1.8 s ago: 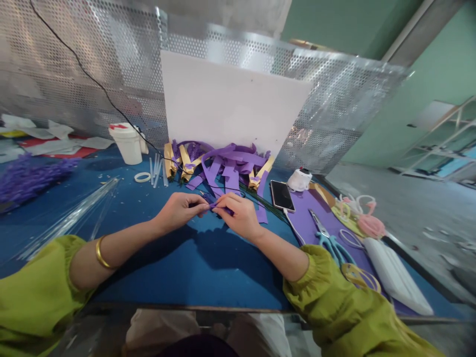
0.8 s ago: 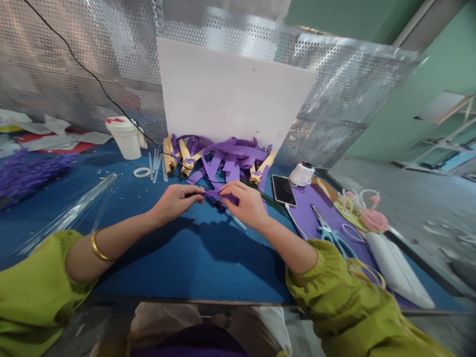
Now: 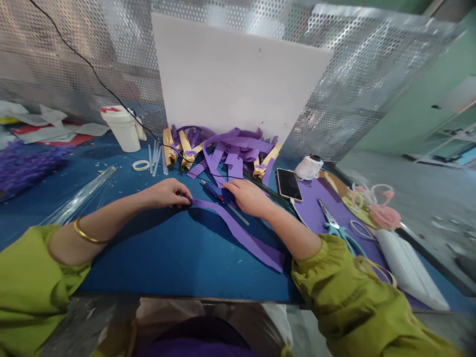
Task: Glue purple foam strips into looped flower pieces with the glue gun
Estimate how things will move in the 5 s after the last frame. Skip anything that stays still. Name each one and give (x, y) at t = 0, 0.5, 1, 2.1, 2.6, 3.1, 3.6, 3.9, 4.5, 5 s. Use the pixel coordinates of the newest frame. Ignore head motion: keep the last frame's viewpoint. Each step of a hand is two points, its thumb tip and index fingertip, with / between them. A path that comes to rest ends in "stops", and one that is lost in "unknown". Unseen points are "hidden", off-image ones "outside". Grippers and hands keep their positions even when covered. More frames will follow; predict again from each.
purple foam strip: (238, 231) (240, 233) (240, 232) (239, 231) (238, 230) (236, 228) (233, 227) (231, 226) (229, 225) (226, 223)
blue hot glue gun: (215, 192) (230, 187) (224, 194) (220, 197) stops
left hand: (191, 204)/(192, 205) (192, 203)/(193, 204) (191, 203)/(192, 203) (191, 202)/(193, 203) (188, 202)/(189, 203) (186, 201)/(187, 202) (185, 200)/(186, 201) (183, 199)/(184, 200) (182, 196)/(183, 197) (180, 195)/(181, 196)
right hand: (236, 193)/(223, 187) (230, 195)/(225, 187) (221, 202)/(225, 203) (217, 205)/(226, 206) (218, 205)/(227, 206) (217, 206)/(223, 204) (217, 206)/(224, 205) (217, 206)/(226, 205) (218, 205)/(224, 204) (218, 205)/(223, 203)

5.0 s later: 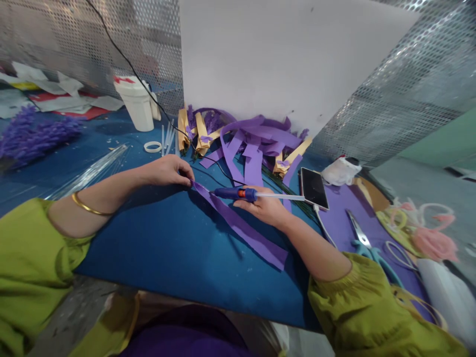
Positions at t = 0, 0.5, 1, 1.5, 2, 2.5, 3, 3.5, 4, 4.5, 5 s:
purple foam strip: (237, 222) (234, 220) (232, 219) (231, 218) (231, 218) (229, 216) (230, 218) (234, 189) (243, 195) (240, 191) (239, 187)
blue hot glue gun: (235, 193) (235, 194) (235, 195) (236, 196) (234, 202) (237, 193) (232, 180) stops
left hand: (191, 185)/(192, 185) (189, 183)/(190, 184) (188, 182)/(189, 182) (187, 181)/(188, 182) (187, 181)/(188, 182) (186, 181)/(187, 182) (193, 186)/(195, 186) (201, 185)/(203, 187) (211, 195)/(214, 194) (216, 202)/(217, 204) (221, 193)/(214, 199)
right hand: (232, 203)/(237, 200) (232, 203)/(239, 202) (232, 204)/(239, 203) (231, 204)/(240, 203) (230, 211)/(240, 205) (244, 197)/(243, 192) (262, 195)/(244, 183) (229, 202)/(234, 179) (232, 199)/(236, 194) (239, 194)/(244, 195) (243, 188)/(252, 193)

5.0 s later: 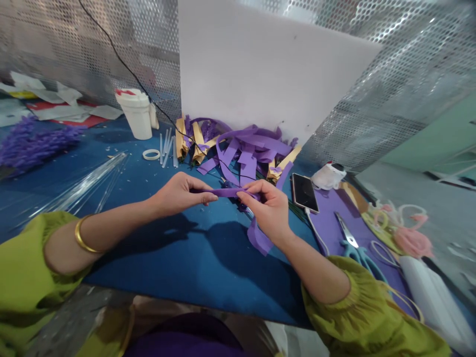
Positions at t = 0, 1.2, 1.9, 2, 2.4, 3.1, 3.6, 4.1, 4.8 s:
purple foam strip: (235, 192) (230, 197) (225, 205) (225, 206) (224, 205) (226, 200) (235, 189) (241, 185) (272, 163)
left hand: (219, 198)/(212, 204) (221, 201)/(222, 195) (222, 206)/(224, 202) (222, 206)/(224, 205) (222, 206)/(224, 205) (218, 199)/(218, 202) (215, 194)/(215, 195) (212, 181)/(206, 194) (182, 159)/(181, 150)
right hand: (239, 193)/(247, 198) (237, 201)/(242, 207) (230, 209)/(232, 216) (228, 209)/(231, 215) (228, 209)/(229, 213) (236, 202)/(238, 206) (246, 191)/(249, 198) (252, 184)/(255, 190) (285, 167)/(286, 174)

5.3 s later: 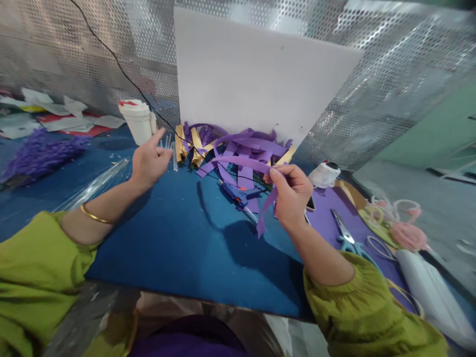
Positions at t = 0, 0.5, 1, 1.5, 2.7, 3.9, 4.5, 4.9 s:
purple foam strip: (262, 168) (236, 190) (226, 198) (224, 207) (233, 187) (249, 181) (235, 191) (213, 207)
left hand: (178, 152)/(167, 130) (211, 191)/(211, 189) (216, 198)/(217, 194) (220, 207)/(222, 206) (211, 190)/(207, 195) (196, 186)/(192, 188) (201, 176)/(202, 180) (202, 208)/(201, 211)
right hand: (270, 170)/(273, 176) (247, 195)/(248, 199) (238, 204)/(237, 206) (228, 213)/(226, 215) (244, 187)/(246, 193) (258, 179)/(263, 184) (240, 190)/(245, 196) (230, 217)/(223, 210)

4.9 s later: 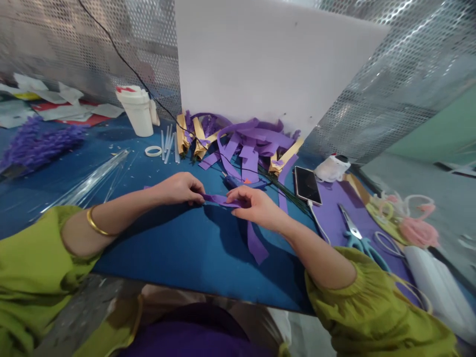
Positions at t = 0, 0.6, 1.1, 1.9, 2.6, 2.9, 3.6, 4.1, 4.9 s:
purple foam strip: (217, 200) (214, 211) (214, 213) (212, 208) (213, 209) (213, 210) (213, 209) (211, 209) (206, 207)
blue hot glue gun: (235, 182) (235, 182) (242, 187) (245, 187) (232, 201) stops
left hand: (206, 201)/(205, 204) (201, 207)/(197, 206) (201, 207)/(197, 207) (198, 203)/(195, 203) (197, 203)/(196, 204) (197, 203)/(195, 204) (197, 203)/(194, 204) (195, 203)/(193, 203) (190, 201)/(188, 201)
right hand: (234, 211)/(228, 204) (241, 194)/(235, 194) (251, 191)/(245, 184) (238, 200)/(245, 197) (226, 216)/(243, 210) stops

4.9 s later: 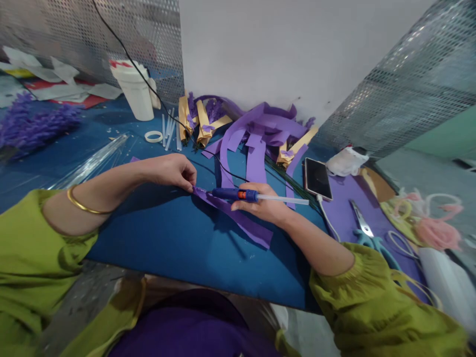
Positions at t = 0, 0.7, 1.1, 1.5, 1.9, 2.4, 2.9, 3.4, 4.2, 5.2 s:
purple foam strip: (208, 198) (202, 195) (200, 194) (199, 193) (197, 193) (198, 196) (197, 196) (198, 194) (229, 178) (236, 179)
blue hot glue gun: (235, 194) (235, 196) (235, 196) (235, 196) (235, 197) (234, 199) (234, 205) (247, 178) (256, 177) hidden
left hand: (191, 191)/(189, 191) (186, 187)/(184, 188) (185, 186)/(182, 187) (183, 186)/(181, 186) (181, 185)/(179, 185) (182, 188)/(179, 188) (180, 191)/(175, 190) (178, 190)/(174, 190) (212, 175)/(207, 176) (227, 190)/(226, 189)
right hand: (228, 208)/(246, 204) (227, 209)/(246, 205) (227, 209)/(249, 205) (227, 209)/(249, 205) (227, 210)/(249, 206) (228, 214)/(247, 207) (231, 213)/(240, 202) (256, 184)/(252, 175) (260, 171)/(254, 168) (247, 185)/(250, 179)

